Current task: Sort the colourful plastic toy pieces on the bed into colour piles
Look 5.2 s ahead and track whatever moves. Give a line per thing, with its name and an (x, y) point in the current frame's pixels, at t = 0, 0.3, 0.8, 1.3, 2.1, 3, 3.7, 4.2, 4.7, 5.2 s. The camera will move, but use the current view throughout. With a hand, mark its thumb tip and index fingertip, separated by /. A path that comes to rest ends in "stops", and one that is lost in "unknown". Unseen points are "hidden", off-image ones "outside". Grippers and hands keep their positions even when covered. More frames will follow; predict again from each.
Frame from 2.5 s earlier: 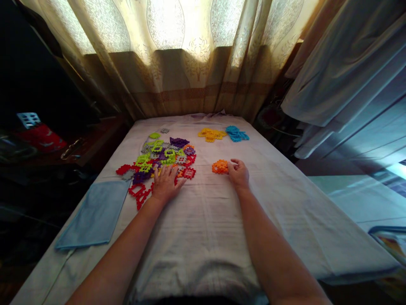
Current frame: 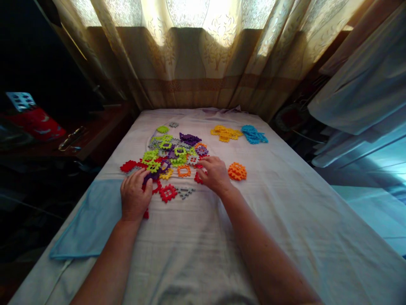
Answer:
orange square frame piece: (184, 171) (184, 172) (220, 160) (237, 170) hidden hidden hidden hidden hidden hidden
orange lattice piece: hidden hidden hidden hidden hidden (193, 166) (235, 168) hidden hidden hidden
small orange toy piece: hidden hidden hidden hidden hidden hidden (188, 159) (189, 160) (191, 165) (235, 154)
grey window square piece: (193, 159) (193, 159) (193, 159) (193, 159) (190, 164) (179, 181) stops
left hand: (151, 180)/(151, 171) (150, 177)/(149, 169) (147, 176)/(147, 168) (148, 176)/(147, 169) (144, 174)/(145, 168) (146, 175)/(146, 169) stops
right hand: (198, 169)/(196, 165) (185, 180)/(185, 176) (222, 155)/(220, 157) (246, 161)/(243, 163) (191, 173)/(192, 168) (194, 171)/(195, 163) (238, 163)/(241, 163) (192, 164)/(191, 160) (195, 166)/(196, 167) (240, 159)/(237, 159)

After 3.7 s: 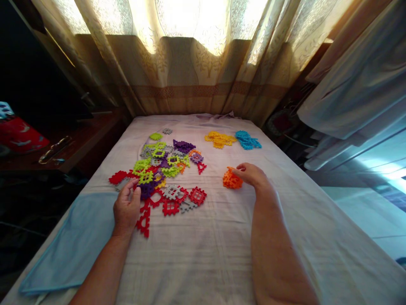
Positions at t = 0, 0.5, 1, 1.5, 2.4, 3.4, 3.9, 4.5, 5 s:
small orange toy piece: (182, 169) (182, 169) (185, 174) (230, 162) (229, 169) hidden hidden hidden hidden
orange open frame piece: (194, 153) (194, 153) (194, 153) (194, 153) (194, 153) (210, 159) (226, 168) hidden hidden
pile of orange pieces: (232, 180) (232, 180) (232, 180) (232, 180) (232, 180) (232, 180) (229, 177) (228, 165) hidden
lilac square piece: (197, 158) (197, 158) (197, 158) (197, 158) (195, 160) (191, 171) stops
right hand: (233, 170)/(236, 170) (186, 173)/(185, 168) (189, 175)/(191, 175) (235, 167)/(232, 166) (194, 167)/(193, 162) (213, 163)/(215, 159) (230, 175)/(231, 166) (219, 177)/(217, 168) (226, 167)/(226, 162)

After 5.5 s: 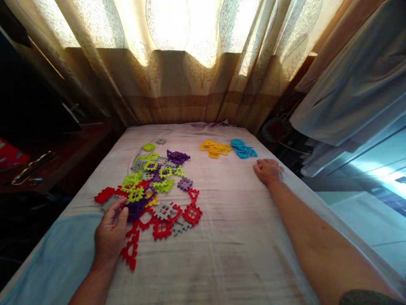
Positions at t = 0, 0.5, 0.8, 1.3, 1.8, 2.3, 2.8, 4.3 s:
red window square piece: (192, 214) (192, 214) (192, 214) (199, 214) (207, 215) (208, 212) (232, 194) (232, 196)
solid grey square piece: (110, 202) (110, 202) (110, 202) (110, 202) (110, 202) (110, 202) hidden (147, 201)
left hand: (126, 207)/(125, 199) (126, 207)/(126, 199) (125, 208)/(126, 197) (160, 193)/(159, 185) (166, 231)/(159, 209) (154, 224)/(153, 209) (134, 201)/(118, 193) (148, 210)/(147, 197)
right hand: (256, 164)/(257, 162) (256, 162)/(259, 156) (230, 169)/(229, 161) (196, 201)/(193, 192) (208, 214)/(210, 204) (209, 218)/(209, 211) (231, 197)/(232, 189) (201, 198)/(194, 186)

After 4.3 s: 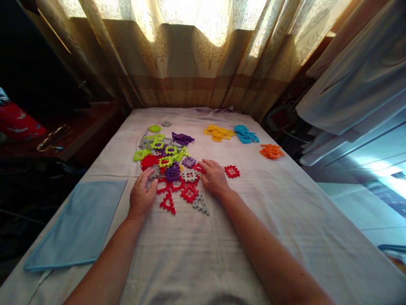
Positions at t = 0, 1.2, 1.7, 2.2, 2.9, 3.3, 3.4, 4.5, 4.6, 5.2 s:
red triangle piece: (198, 168) (226, 165) (225, 165) (225, 165) (225, 165) hidden hidden hidden hidden hidden
grey triangle piece: (200, 204) (200, 204) (199, 200) (207, 169) stops
red window square piece: (189, 193) (189, 193) (189, 193) (189, 193) (194, 187) (230, 168) stops
red square toy piece: hidden (191, 175) (191, 175) (191, 175) (191, 175) (191, 175) (191, 175) (192, 172) (193, 172) (197, 170)
right hand: (203, 174)/(197, 163) (232, 166)/(231, 167) (199, 210)/(200, 191) (209, 172)/(207, 167) (196, 196)/(201, 187) (229, 171)/(236, 168) (231, 171)/(238, 168) (197, 172)/(200, 168) (197, 175)/(199, 165) (197, 172)/(197, 158)

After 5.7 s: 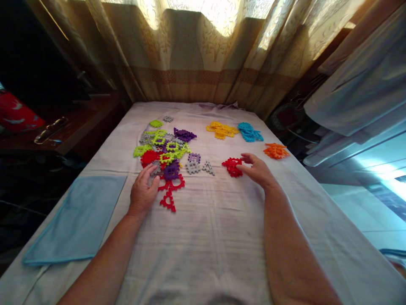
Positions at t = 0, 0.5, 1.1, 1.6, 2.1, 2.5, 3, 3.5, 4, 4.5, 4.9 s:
red square frame piece: (176, 182) (176, 182) (185, 182) (235, 163) (234, 164) hidden hidden hidden hidden hidden hidden
red triangle piece: (168, 201) (168, 201) (168, 201) (168, 202) (176, 186) (188, 188) (235, 161) (233, 163) hidden hidden hidden
red square frame piece: (162, 183) (162, 183) (162, 183) (162, 183) (163, 185) (159, 185) (165, 186) (180, 186) (206, 169) (233, 164) hidden
dark purple square piece: (171, 172) (171, 172) (171, 172) (171, 172) (171, 172) (171, 172) (171, 172) (171, 172) (196, 172) (206, 172) (204, 171)
left hand: (157, 177)/(157, 167) (157, 176)/(157, 167) (157, 177)/(157, 167) (163, 206)/(161, 180) (172, 187)/(166, 176) (161, 192)/(159, 187) (166, 191)/(165, 191) (179, 194)/(181, 189) (173, 189)/(173, 181) (158, 182)/(156, 170) (155, 181)/(154, 170)
right hand: (236, 165)/(239, 155) (208, 169)/(204, 166) (190, 186)/(189, 186) (236, 166)/(236, 165) (183, 190)/(187, 184) (194, 191)/(197, 189) (239, 166)/(241, 166) (189, 181)/(189, 183) (210, 167)/(209, 170) (242, 158)/(243, 157) (200, 172)/(202, 164)

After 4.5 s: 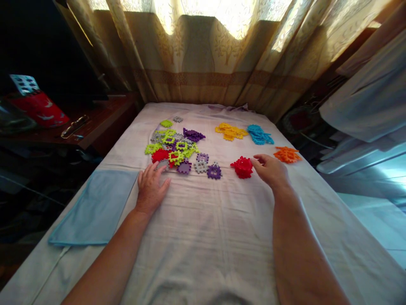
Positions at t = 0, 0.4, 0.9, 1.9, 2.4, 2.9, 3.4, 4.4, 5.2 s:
dark purple square piece: (214, 172) (212, 170) (195, 180) stops
solid red square piece: hidden (160, 157) (160, 157) (229, 146) (238, 158) (234, 157) stops
small red toy piece: hidden hidden hidden (173, 155) (173, 155) (173, 155) (179, 152) (224, 153) (224, 157)
solid grey square piece: (164, 166) (167, 166) (168, 174) (169, 180) stops
left hand: (167, 178)/(165, 167) (164, 178)/(163, 167) (168, 174)/(168, 172) (144, 164)/(153, 167) (150, 163)/(151, 157) (151, 162)/(153, 158) (155, 163)/(157, 158) (159, 166)/(158, 157) (156, 164)/(151, 153)
right hand: (251, 160)/(252, 159) (208, 172)/(210, 164) (183, 161)/(181, 161) (229, 151)/(232, 146) (238, 156)/(240, 152) (186, 163)/(183, 153) (186, 156)/(188, 155) (235, 154)/(231, 154) (180, 158)/(178, 156)

